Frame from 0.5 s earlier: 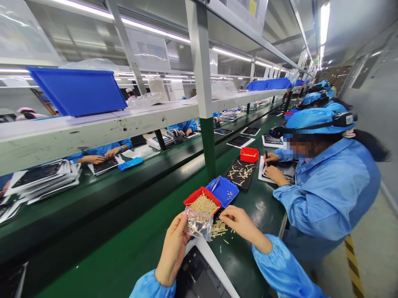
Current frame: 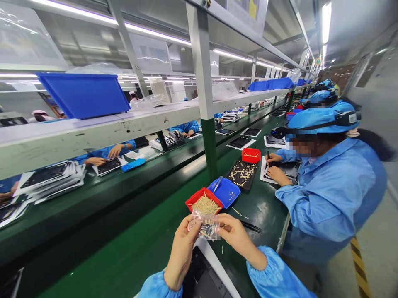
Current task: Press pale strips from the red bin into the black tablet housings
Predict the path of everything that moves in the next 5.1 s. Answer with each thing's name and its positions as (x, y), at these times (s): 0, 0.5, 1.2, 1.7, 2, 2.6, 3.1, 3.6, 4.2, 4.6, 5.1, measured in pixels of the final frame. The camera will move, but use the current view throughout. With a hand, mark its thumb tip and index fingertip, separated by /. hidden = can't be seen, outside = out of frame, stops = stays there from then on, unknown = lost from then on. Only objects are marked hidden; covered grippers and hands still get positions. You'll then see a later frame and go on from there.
small clear plastic bag: (206, 226) (209, 228) (198, 224) (200, 223) (204, 224) (209, 229) (206, 225) (205, 234) (200, 231) (182, 221) (201, 199)
small bunch of pale strips: (206, 231) (209, 232) (195, 228) (198, 227) (200, 228) (208, 233) (206, 232) (206, 239) (205, 234) (223, 227) hidden
left hand: (200, 221)/(201, 216) (200, 220)/(204, 218) (187, 217)/(189, 217) (188, 216)/(192, 221) (191, 217)/(195, 221) (195, 219)/(198, 220) (194, 221)/(197, 221) (198, 226)/(195, 227) (191, 223)/(190, 226) (173, 213)/(169, 205) (201, 205)/(199, 196)
right hand: (214, 229)/(211, 222) (215, 227)/(215, 232) (227, 219)/(226, 226) (230, 224)/(226, 228) (228, 222)/(229, 227) (224, 223)/(220, 222) (218, 229)/(212, 226) (211, 241)/(209, 243) (211, 236)/(211, 243) (231, 227)/(228, 233) (231, 224)/(227, 224)

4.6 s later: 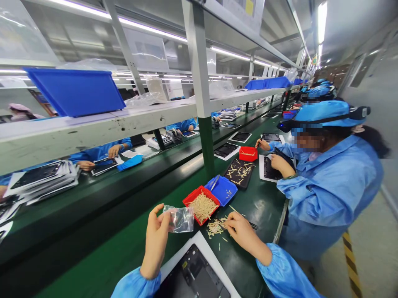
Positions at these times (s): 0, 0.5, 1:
small clear plastic bag: (179, 219) (198, 198) (204, 202)
left hand: (170, 211)/(166, 204) (198, 203)/(196, 195) (210, 210)/(206, 207)
right hand: (228, 224)/(225, 230) (228, 221)/(224, 222) (232, 218)/(229, 221)

